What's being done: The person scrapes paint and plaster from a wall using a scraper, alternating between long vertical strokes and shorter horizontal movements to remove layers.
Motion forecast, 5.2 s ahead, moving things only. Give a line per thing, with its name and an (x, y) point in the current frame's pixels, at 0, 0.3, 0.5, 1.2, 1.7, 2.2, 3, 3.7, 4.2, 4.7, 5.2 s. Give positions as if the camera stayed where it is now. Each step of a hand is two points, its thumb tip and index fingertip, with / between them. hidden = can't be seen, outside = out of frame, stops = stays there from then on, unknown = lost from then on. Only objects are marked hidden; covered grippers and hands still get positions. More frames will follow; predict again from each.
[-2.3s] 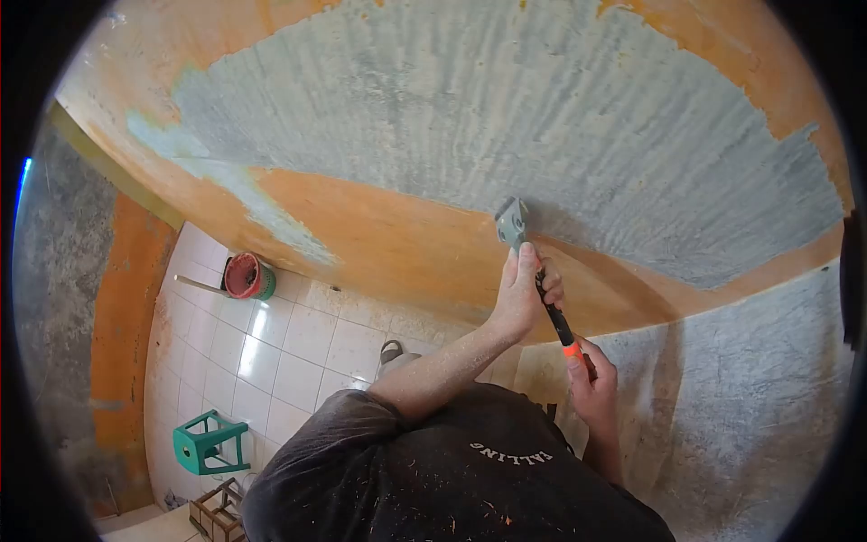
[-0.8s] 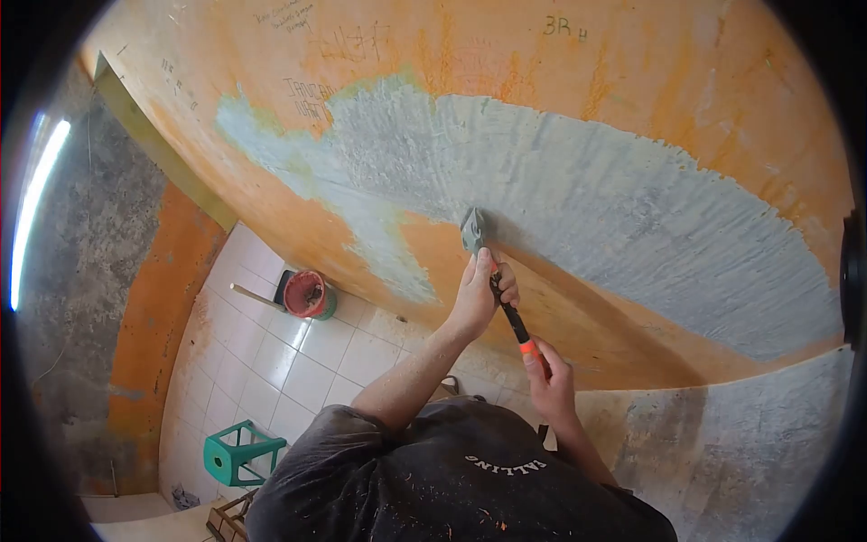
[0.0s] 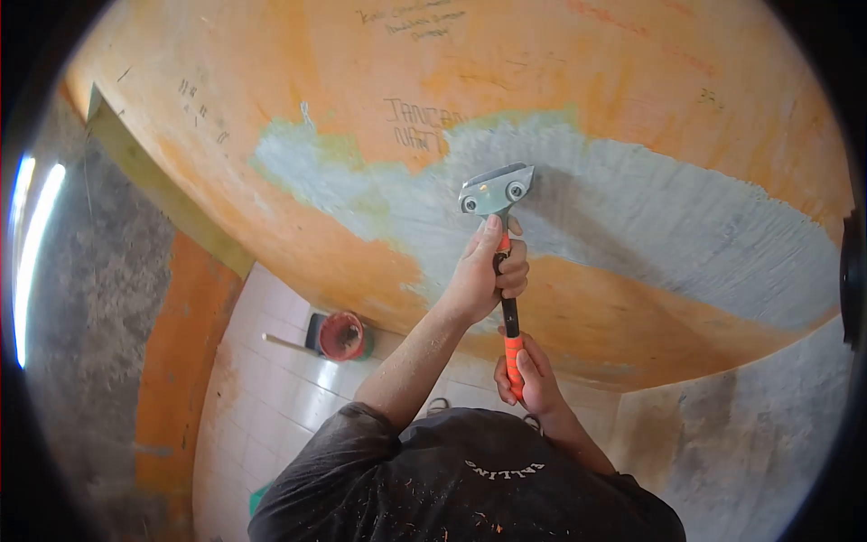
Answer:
long paint scraper with orange and black handle: (507, 282) (471, 270) (471, 275) (476, 289) (471, 309) (471, 290) (465, 309) (466, 331) (462, 310) (463, 319) (462, 301)
left hand: (490, 214)/(519, 230) (468, 202)/(480, 232) (470, 209)/(476, 242) (476, 224)/(477, 259) (474, 246)/(475, 280) (471, 214)/(476, 248) (469, 226)/(478, 258) (471, 257)/(478, 287) (469, 232)/(475, 266) (472, 239)/(482, 268) (467, 220)/(478, 252)
right hand: (524, 351)/(498, 332) (474, 340)/(458, 319) (468, 347)/(454, 326) (469, 361)/(457, 340) (466, 376)/(453, 359) (467, 360)/(454, 342) (471, 371)/(456, 350) (464, 387)/(453, 371) (461, 372)/(447, 356) (461, 379)/(448, 364) (459, 370)/(445, 354)

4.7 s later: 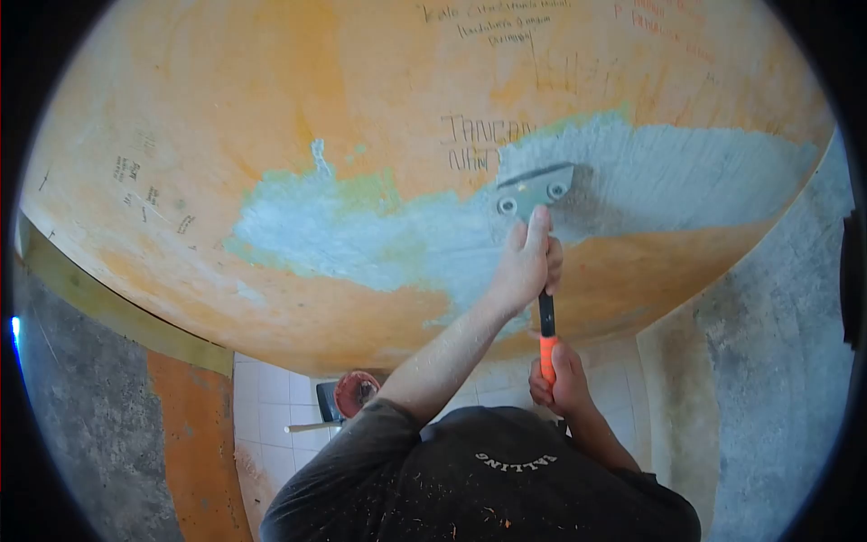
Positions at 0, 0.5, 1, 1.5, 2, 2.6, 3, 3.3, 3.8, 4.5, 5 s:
long paint scraper with orange and black handle: (545, 285) (543, 268) (535, 282) (535, 285) (534, 280) (534, 265) (533, 262) (534, 258) (533, 288) (527, 281) (527, 283)
left hand: (543, 204)/(553, 229) (539, 186)/(551, 215) (535, 202)/(545, 228) (533, 212)/(542, 239) (531, 201)/(541, 229) (531, 178)/(541, 205) (536, 175)/(544, 200) (536, 163)/(545, 193) (532, 211)/(538, 237) (527, 205)/(532, 229) (527, 197)/(531, 223)
right hand: (559, 341)/(528, 335) (557, 334)/(526, 327) (549, 343)/(519, 338) (547, 341)/(517, 337) (549, 339)/(520, 331) (546, 332)/(511, 328) (547, 331)/(510, 326) (548, 326)/(512, 324) (543, 350)/(514, 349) (539, 341)/(507, 340) unknown

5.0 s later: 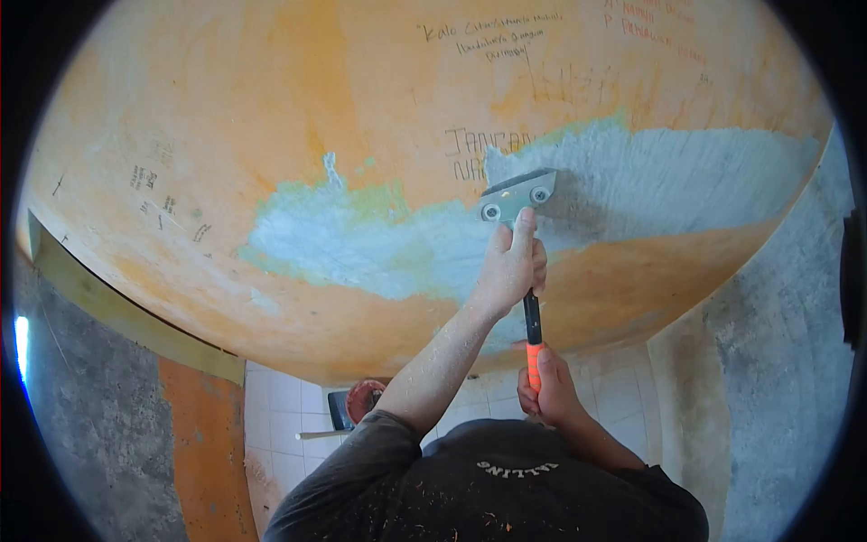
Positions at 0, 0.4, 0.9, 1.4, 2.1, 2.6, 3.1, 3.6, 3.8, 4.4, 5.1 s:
long paint scraper with orange and black handle: (530, 287) (534, 265) (536, 325) (541, 319) (531, 317) (528, 263) (524, 263) (526, 255) (526, 260) (528, 255) (534, 245)
left hand: (528, 204)/(533, 229) (532, 173)/(542, 201) (527, 275)/(543, 292) (524, 265)/(536, 287) (523, 261)/(533, 285) (524, 181)/(532, 216) (532, 181)/(532, 227) (534, 168)/(528, 223) (531, 173)/(527, 229) (533, 165)/(532, 223) (535, 155)/(534, 212)

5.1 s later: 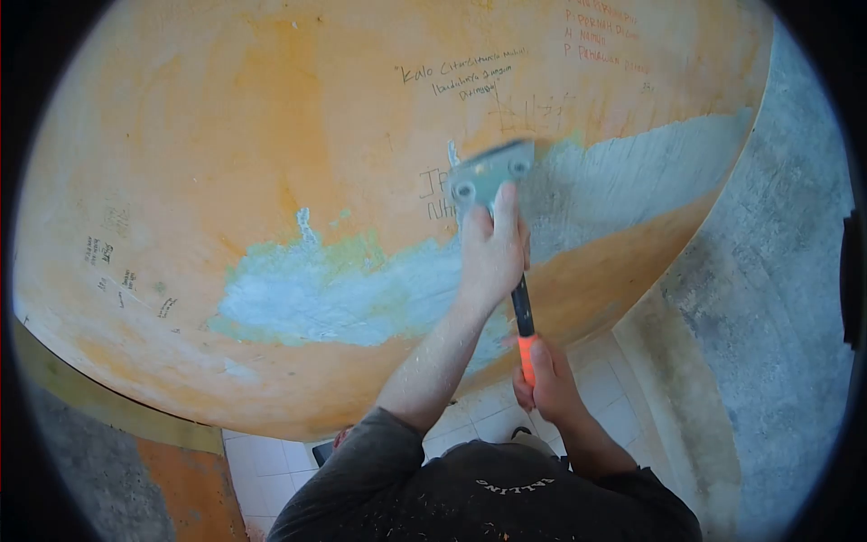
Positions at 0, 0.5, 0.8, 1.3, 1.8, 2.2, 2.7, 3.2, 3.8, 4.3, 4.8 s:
long paint scraper with orange and black handle: (518, 271) (518, 251) (517, 258) (518, 218) (519, 257) (522, 250) (527, 213) (533, 228) (536, 209) (529, 212) (531, 338)
left hand: (510, 187)/(516, 241) (510, 151)/(518, 205) (513, 165)/(516, 214) (504, 93)/(519, 149) (513, 143)/(519, 197) (505, 130)/(517, 178) (509, 80)/(519, 135) (509, 93)/(520, 132) (517, 75)/(528, 118) (508, 82)/(519, 132) (528, 276)/(532, 303)
right hand: (539, 340)/(506, 346) (536, 321)/(503, 328) unknown

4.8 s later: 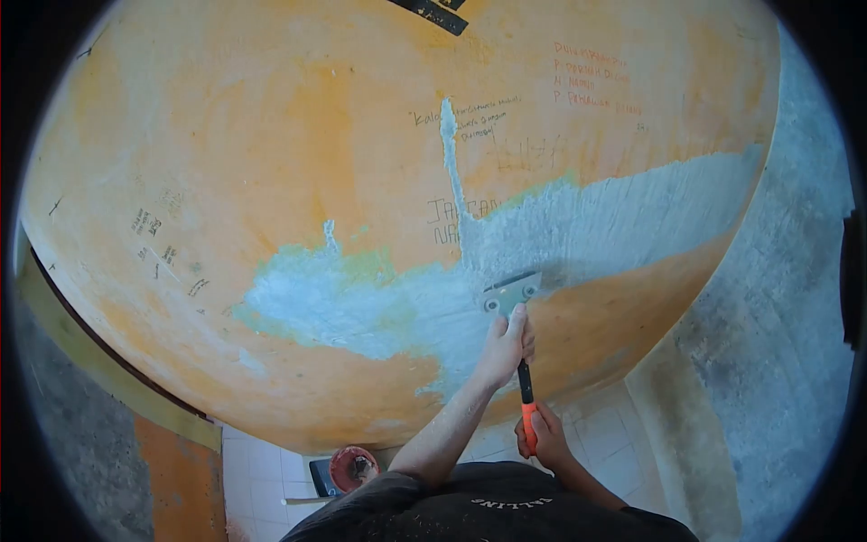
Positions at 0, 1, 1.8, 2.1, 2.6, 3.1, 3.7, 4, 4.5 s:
long paint scraper with orange and black handle: (523, 363) (531, 302) (527, 308) (527, 304) (532, 257) (536, 284) (524, 297) (521, 290) (516, 310)
left hand: (522, 303)/(525, 329) (523, 240)/(530, 264) (529, 240)/(529, 261) (522, 235)/(524, 259) (530, 183)/(529, 208) (533, 211)/(537, 230) (508, 222)/(525, 245) (499, 206)/(524, 234) (504, 235)/(521, 258)
right hand: (534, 409)/(523, 393) (549, 362)/(534, 337) (538, 371)/(527, 347) (545, 363)/(529, 340) (553, 333)/(533, 309) (561, 355)/(531, 332) (556, 355)/(525, 342) (549, 355)/(519, 339) (541, 368)/(511, 355)

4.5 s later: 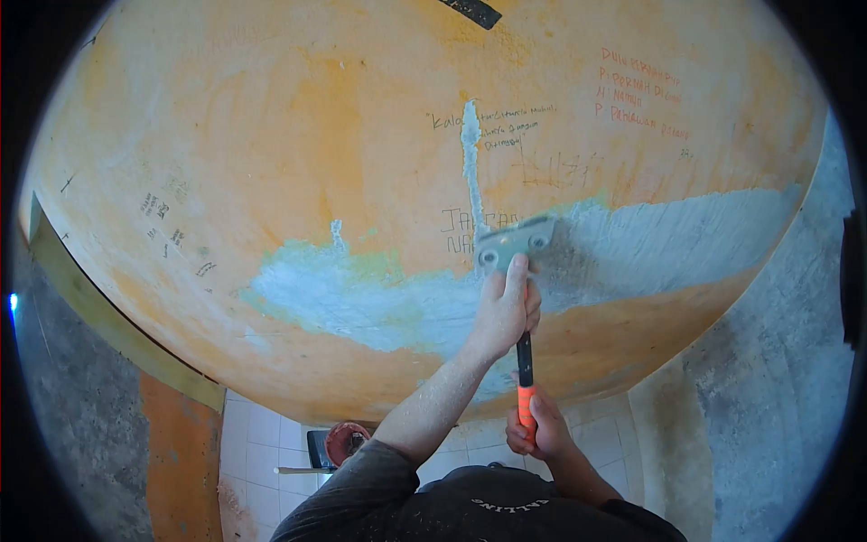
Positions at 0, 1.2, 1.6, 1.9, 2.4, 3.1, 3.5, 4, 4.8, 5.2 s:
long paint scraper with orange and black handle: (523, 333) (525, 337) (524, 328) (524, 324) (518, 346) (566, 307) (564, 297) (553, 301) (523, 328) (524, 316)
left hand: (521, 256)/(537, 280) (522, 264)/(537, 288) (518, 254)/(537, 275) (514, 249)/(535, 268) (511, 280)/(526, 302) (552, 234)/(578, 254) (548, 217)/(575, 236) (544, 219)/(572, 231) (523, 254)/(545, 268) (525, 239)/(541, 261)
right hand: (538, 394)/(512, 374) (537, 395)/(513, 377) (538, 388)/(514, 369) (535, 383)/(509, 367) (529, 400)/(508, 389) (575, 372)/(550, 356) (575, 363)/(550, 350) (561, 371)/(534, 355) (526, 387)/(504, 370) (529, 379)/(505, 363)

